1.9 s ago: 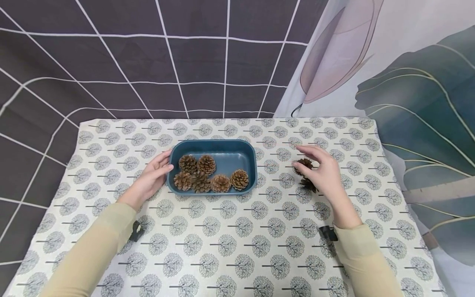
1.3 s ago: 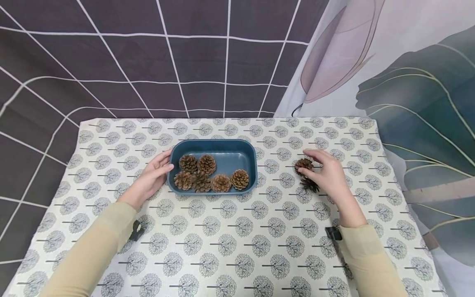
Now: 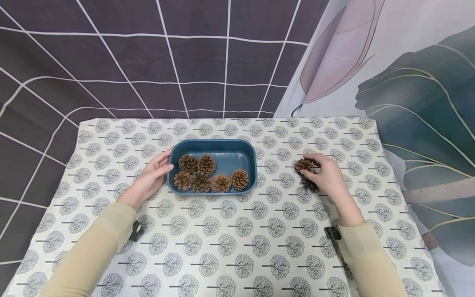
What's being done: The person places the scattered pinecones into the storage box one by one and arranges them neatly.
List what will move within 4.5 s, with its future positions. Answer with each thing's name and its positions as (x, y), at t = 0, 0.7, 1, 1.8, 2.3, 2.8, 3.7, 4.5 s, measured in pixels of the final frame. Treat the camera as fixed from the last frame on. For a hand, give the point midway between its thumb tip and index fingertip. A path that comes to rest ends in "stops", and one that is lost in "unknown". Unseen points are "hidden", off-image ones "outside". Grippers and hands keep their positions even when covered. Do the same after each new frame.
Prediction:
small brown pinecone: (304, 167) (303, 166) (300, 163) (279, 161) (265, 158) (247, 157) (228, 163) (227, 167)
right hand: (307, 163) (308, 162) (306, 159) (282, 157) (268, 154) (249, 153) (227, 160) (225, 164)

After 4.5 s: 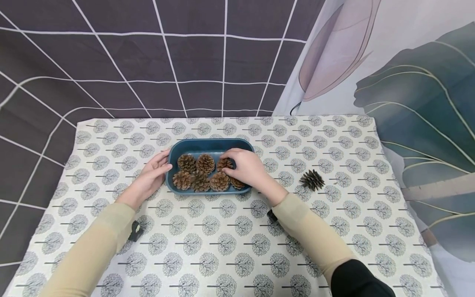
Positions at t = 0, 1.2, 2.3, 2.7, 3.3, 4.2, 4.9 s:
right hand: (224, 163) (224, 163) (248, 162) (264, 164) (287, 170) (309, 179) (317, 180)

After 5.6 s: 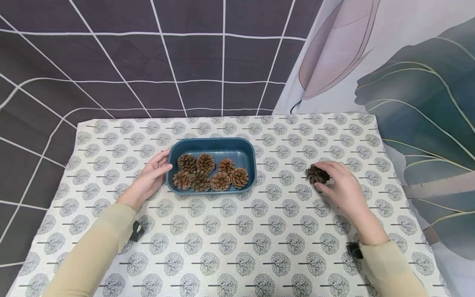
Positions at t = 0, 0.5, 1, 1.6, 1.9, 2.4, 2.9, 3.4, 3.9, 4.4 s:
large dark pinecone: (318, 174) (318, 173) (312, 171) (288, 165) (274, 159) (253, 152) (243, 153) (241, 155) stops
right hand: (320, 175) (320, 174) (315, 170) (292, 163) (279, 157) (258, 151) (247, 153) (244, 154) stops

